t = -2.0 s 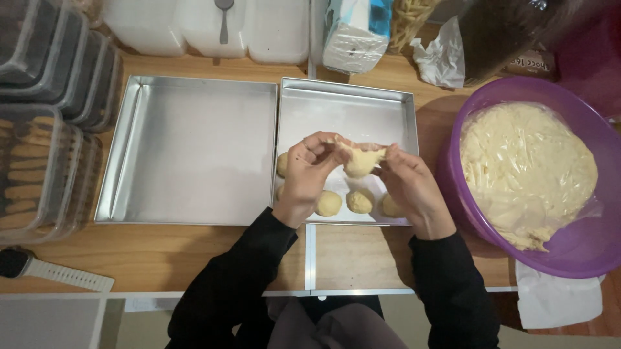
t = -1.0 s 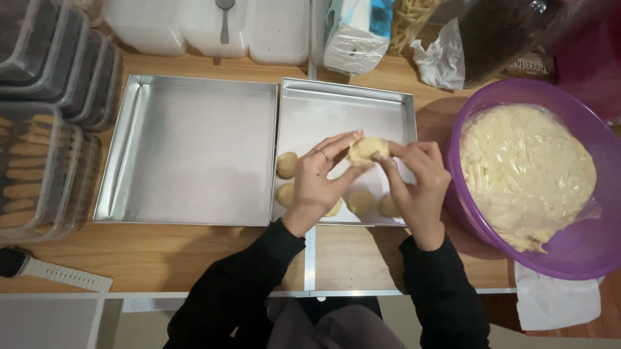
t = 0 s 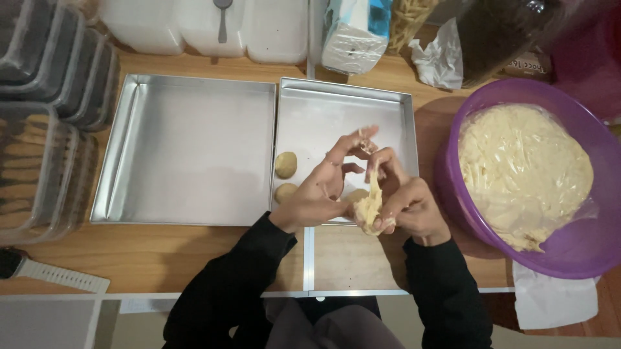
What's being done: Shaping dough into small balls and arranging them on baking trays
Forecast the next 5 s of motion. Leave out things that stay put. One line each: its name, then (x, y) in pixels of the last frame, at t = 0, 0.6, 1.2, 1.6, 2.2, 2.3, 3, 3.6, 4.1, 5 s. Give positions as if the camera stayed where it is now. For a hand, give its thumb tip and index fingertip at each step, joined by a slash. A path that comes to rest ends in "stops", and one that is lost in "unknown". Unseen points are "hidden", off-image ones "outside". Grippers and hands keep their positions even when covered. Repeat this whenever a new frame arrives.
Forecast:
pale yellow piece of dough: (369, 207) (363, 227) (351, 171) (358, 186) (372, 161) (387, 147) (375, 153) (381, 159) (385, 212) (362, 232)
left hand: (374, 210)/(373, 130) (368, 231)/(387, 186) (350, 149)/(347, 137) (363, 167)/(345, 139) (340, 143)/(350, 129) (357, 153)/(342, 125) (350, 154)/(350, 150) (360, 164)/(356, 145) (368, 189)/(378, 191) (371, 232)/(387, 186)
right hand: (382, 230)/(380, 227) (368, 240)/(366, 184) (374, 181)/(379, 154) (355, 201)/(358, 155) (375, 173)/(385, 155) (384, 158)/(397, 145) (391, 160)/(395, 153) (400, 163)/(409, 155) (407, 209)/(412, 171) (368, 231)/(362, 209)

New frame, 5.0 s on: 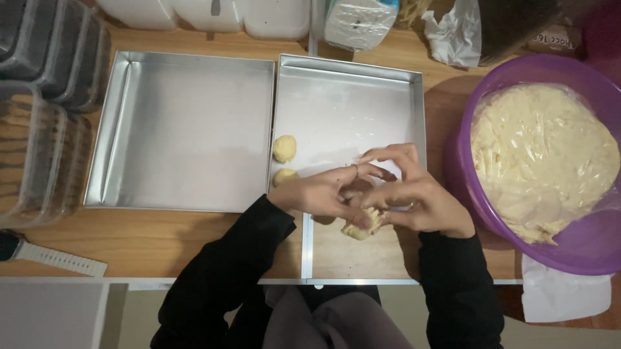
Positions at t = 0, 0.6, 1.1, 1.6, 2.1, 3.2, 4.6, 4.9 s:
pale yellow piece of dough: (362, 223) (368, 166) (388, 146) (374, 145) (378, 192) (367, 153) (372, 164) (380, 155)
left hand: (372, 224)/(391, 174) (355, 139)/(357, 120) (385, 180)/(375, 135) (357, 146)/(359, 133) (374, 179)/(377, 135) (360, 157)/(355, 148) (378, 168)/(370, 119) (362, 158)/(361, 155)
right hand: (368, 223)/(363, 199) (388, 169)/(394, 166) (408, 136)/(406, 136) (396, 145)/(387, 133) (396, 202)/(401, 193) (392, 165)/(391, 142) (387, 162)/(374, 160) (385, 164)/(380, 143)

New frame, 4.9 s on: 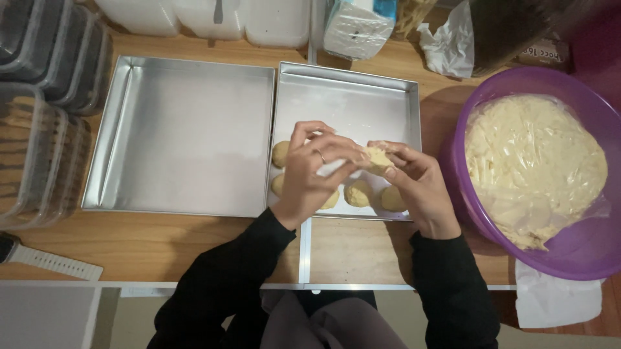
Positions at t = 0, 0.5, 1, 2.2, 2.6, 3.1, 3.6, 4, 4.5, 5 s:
pale yellow piece of dough: (377, 161) (377, 173) (372, 159) (365, 168) (370, 179) (369, 211) (372, 175) (377, 162) (376, 157) (377, 152)
left hand: (361, 163)/(360, 160) (380, 187)/(392, 184) (359, 161)/(354, 155) (355, 164)/(354, 159) (360, 161)/(364, 135) (369, 199)/(376, 200) (370, 164)/(372, 142) (363, 154)/(368, 138) (360, 162)/(359, 124) (371, 181)/(381, 136)
right hand: (383, 169)/(378, 149) (369, 191)/(374, 160) (390, 182)/(387, 143) (381, 171)/(384, 168) (387, 168)/(407, 150) (368, 188)/(395, 148) (368, 187)/(376, 166) (379, 179)/(386, 158) (388, 185)/(419, 125) (370, 176)/(366, 163)

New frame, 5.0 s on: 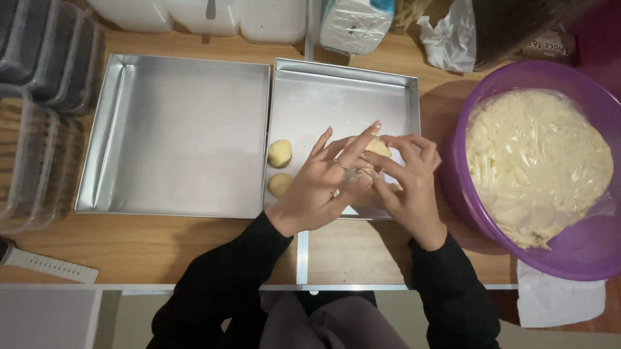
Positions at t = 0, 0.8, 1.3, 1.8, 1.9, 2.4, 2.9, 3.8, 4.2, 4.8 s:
pale yellow piece of dough: (376, 150) (379, 171) (376, 153) (371, 153) (377, 150) (363, 158) (354, 153) (359, 160) (344, 145) (365, 160)
left hand: (369, 180)/(379, 134) (345, 141)/(345, 125) (358, 168)/(363, 152) (358, 157)/(358, 146) (363, 159)/(367, 137) (370, 178)/(362, 135) (356, 152)/(357, 134) (361, 171)/(367, 148) (352, 155)/(355, 141) (373, 177)/(377, 146)
right hand: (369, 174)/(364, 161) (380, 165)/(377, 165) (400, 143)/(366, 159) (372, 168)/(379, 150) (379, 164)/(388, 143) (386, 180)/(367, 145) (377, 183)/(378, 149) (367, 198)/(368, 152) (454, 165)/(434, 127) (423, 147)/(373, 132)

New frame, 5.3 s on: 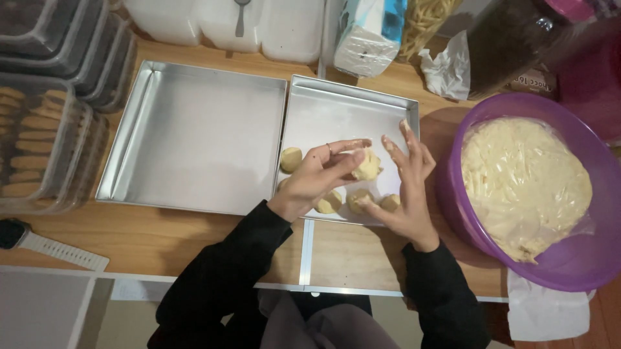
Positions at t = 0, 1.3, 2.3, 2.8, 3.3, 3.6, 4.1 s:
pale yellow piece of dough: (365, 164) (367, 169) (369, 182) (369, 177) (366, 203) (367, 197) (380, 172)
left hand: (366, 156)/(370, 140) (365, 169)/(368, 145) (367, 173)/(369, 147) (360, 172)/(368, 161) (361, 198)/(369, 146) (363, 183)/(377, 153) (365, 176)/(369, 136)
right hand: (356, 199)/(381, 140) (372, 208)/(364, 160) (364, 206)/(371, 192) (377, 187)/(383, 184) (387, 205)/(386, 203) (400, 188)/(391, 202) (424, 167)/(404, 166)

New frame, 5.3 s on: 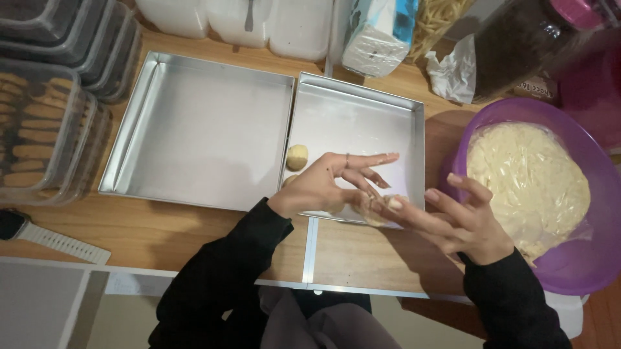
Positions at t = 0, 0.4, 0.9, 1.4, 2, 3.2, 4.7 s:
pale yellow piece of dough: (374, 210) (369, 216) (405, 178) (380, 160) (376, 170) (337, 185) (311, 182)
left hand: (374, 199)/(397, 156) (373, 208)/(402, 173) (377, 171)/(385, 148) (379, 178)/(377, 139) (286, 140)/(365, 113) (315, 121)/(378, 125) (315, 119)/(366, 120)
right hand: (402, 209)/(387, 207) (397, 210)/(383, 215) (408, 181)/(405, 176) (395, 165)/(374, 163) (379, 182)/(376, 157) (342, 216)/(346, 172) (317, 227)/(314, 187)

